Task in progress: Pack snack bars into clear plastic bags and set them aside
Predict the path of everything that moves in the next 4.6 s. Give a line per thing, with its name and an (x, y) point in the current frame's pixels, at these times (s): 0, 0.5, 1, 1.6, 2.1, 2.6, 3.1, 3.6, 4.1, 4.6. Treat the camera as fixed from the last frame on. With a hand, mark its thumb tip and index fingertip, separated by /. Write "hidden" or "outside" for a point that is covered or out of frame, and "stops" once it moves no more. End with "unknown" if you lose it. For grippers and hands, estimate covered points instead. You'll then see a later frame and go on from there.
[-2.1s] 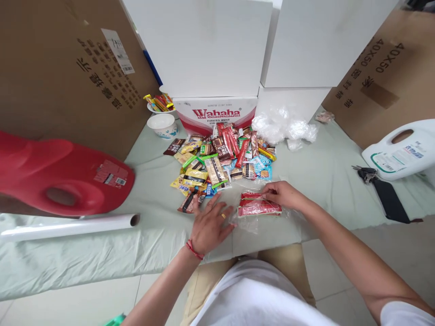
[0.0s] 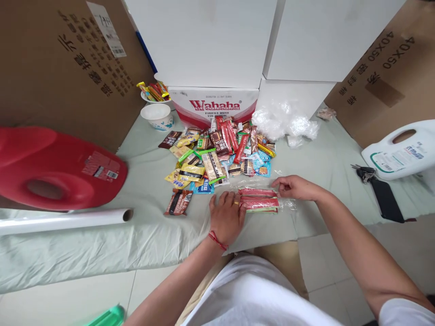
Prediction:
red snack bars in clear plastic wrap: (259, 199) (259, 199) (259, 200) (249, 207) (249, 206) (251, 206) (263, 203) (266, 202) (263, 205) (258, 199)
left hand: (244, 204)/(242, 194) (244, 201)/(245, 192) (242, 198)/(243, 191) (230, 199)/(226, 185) (209, 188)/(209, 187) (230, 200)/(228, 205) (248, 209)/(251, 208) (254, 214)/(260, 201) (253, 217)/(263, 203) (257, 225)/(265, 202)
right hand: (276, 197)/(270, 188) (260, 176)/(256, 173) (255, 178)/(255, 180) (260, 214)/(253, 215) (261, 212)/(243, 209) (259, 218)/(246, 209) (274, 217)/(263, 213) (306, 191)/(304, 187) (278, 197)/(279, 202) (258, 222)/(254, 205)

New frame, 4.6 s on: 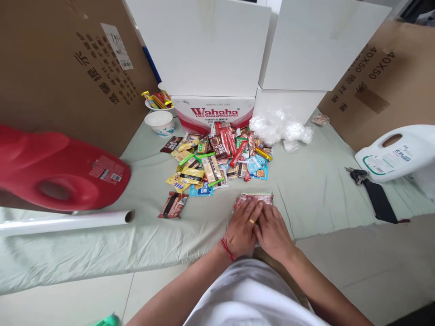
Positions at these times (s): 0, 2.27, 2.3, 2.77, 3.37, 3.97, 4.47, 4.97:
red snack bars in clear plastic wrap: (255, 200) (317, 122) (317, 122) (320, 122) stops
clear plastic wrap sheet: hidden hidden hidden hidden hidden (274, 154) (258, 184) (240, 179)
crumpled wad of clear plastic: hidden hidden hidden (259, 137) (257, 129) (279, 159) (280, 195) (296, 160)
right hand: (255, 223)/(251, 206) (317, 117)/(317, 121) (318, 116)/(318, 121) (319, 148)/(320, 148) (268, 134)/(261, 131) (288, 155)/(288, 157) (277, 183)/(276, 187) (285, 149)/(285, 147)

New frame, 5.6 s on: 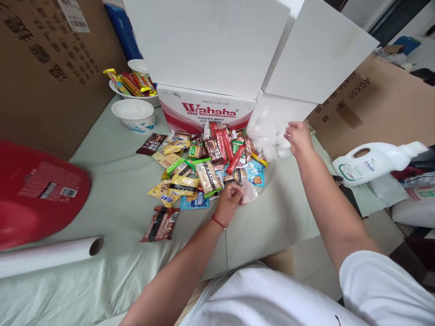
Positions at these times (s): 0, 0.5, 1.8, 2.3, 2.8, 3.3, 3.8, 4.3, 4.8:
clear plastic wrap sheet: (247, 191) (245, 196) (251, 192) (251, 191) (251, 185) (253, 199) (255, 201) (252, 202) (256, 199)
left hand: (246, 189)/(239, 191) (249, 194)/(242, 192) (243, 187)/(236, 192) (257, 204)/(251, 193) (237, 184)/(235, 191) (240, 185)/(238, 192) (242, 187)/(237, 187) (242, 185)/(236, 186) (262, 209)/(258, 200)
right hand: (283, 125)/(288, 123) (248, 195)/(247, 193) (260, 208)/(259, 204) (258, 195)/(257, 194) (262, 193)/(263, 195) (269, 202)/(270, 204) (276, 195)/(273, 201) (267, 188)/(268, 189) (265, 191)/(266, 197)

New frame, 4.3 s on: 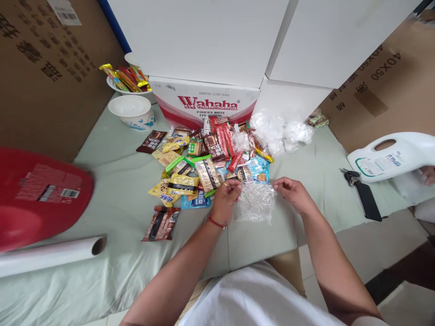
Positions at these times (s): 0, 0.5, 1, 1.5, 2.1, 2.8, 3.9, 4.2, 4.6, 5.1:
clear plastic wrap sheet: (256, 201) (259, 199) (256, 192) (252, 193) (251, 192) (262, 191) (260, 194) (259, 198) (260, 212) (264, 212)
left hand: (244, 184)/(239, 184) (266, 211)/(262, 200) (260, 203)/(256, 197) (248, 194)/(245, 196) (234, 181)/(232, 179) (259, 204)/(261, 206) (251, 193)/(250, 195) (239, 198)/(233, 201) (221, 226)/(213, 214) (240, 208)/(241, 206)
right hand: (273, 186)/(274, 188) (269, 192)/(270, 197) (267, 192)/(269, 198) (272, 186)/(271, 192) (272, 192)/(267, 193) (274, 189)/(272, 194) (283, 206)/(279, 194) (282, 194)/(282, 195) (286, 211)/(287, 212) (292, 214)/(291, 215)

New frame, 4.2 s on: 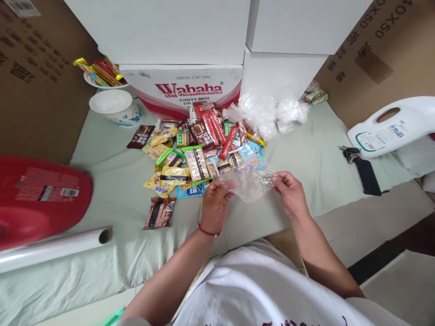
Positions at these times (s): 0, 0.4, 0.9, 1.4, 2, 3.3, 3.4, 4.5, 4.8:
clear plastic wrap sheet: (249, 183) (252, 196) (256, 195) (251, 196) (253, 195) (250, 196) (253, 195) (242, 205) (238, 208)
left hand: (229, 184)/(224, 187) (211, 211)/(205, 201) (232, 193)/(234, 192) (232, 189)/(228, 190) (232, 187)/(233, 192) (217, 189)/(214, 193) (230, 195)/(225, 199) (211, 189)/(211, 199) (203, 209)/(194, 201)
right hand: (272, 177)/(273, 178) (278, 193)/(280, 194) (284, 196)/(285, 197) (270, 176)/(269, 177) (238, 192)/(241, 193) (276, 203)/(269, 202) (284, 188)/(273, 185) (276, 183)/(276, 189) (274, 187)/(274, 193)

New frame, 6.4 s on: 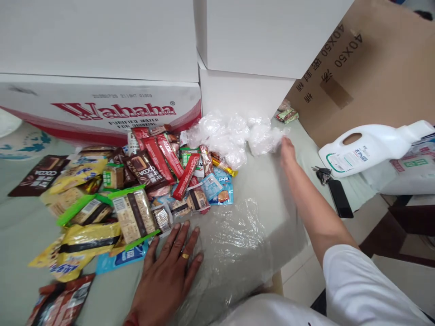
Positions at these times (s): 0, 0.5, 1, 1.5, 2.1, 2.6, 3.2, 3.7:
bunch of red snack bars: (168, 160) (168, 160) (168, 160) (179, 161) (161, 149) (144, 135) (204, 268) (201, 262)
left hand: (196, 257)/(198, 230) (197, 256)/(199, 230) (199, 258)/(200, 233) (199, 262)/(200, 234) (198, 262)/(200, 235) (197, 262)/(199, 234) (189, 258)/(193, 229) (182, 257)/(192, 229)
right hand: (283, 135)/(279, 135) (265, 129)/(270, 128) unknown

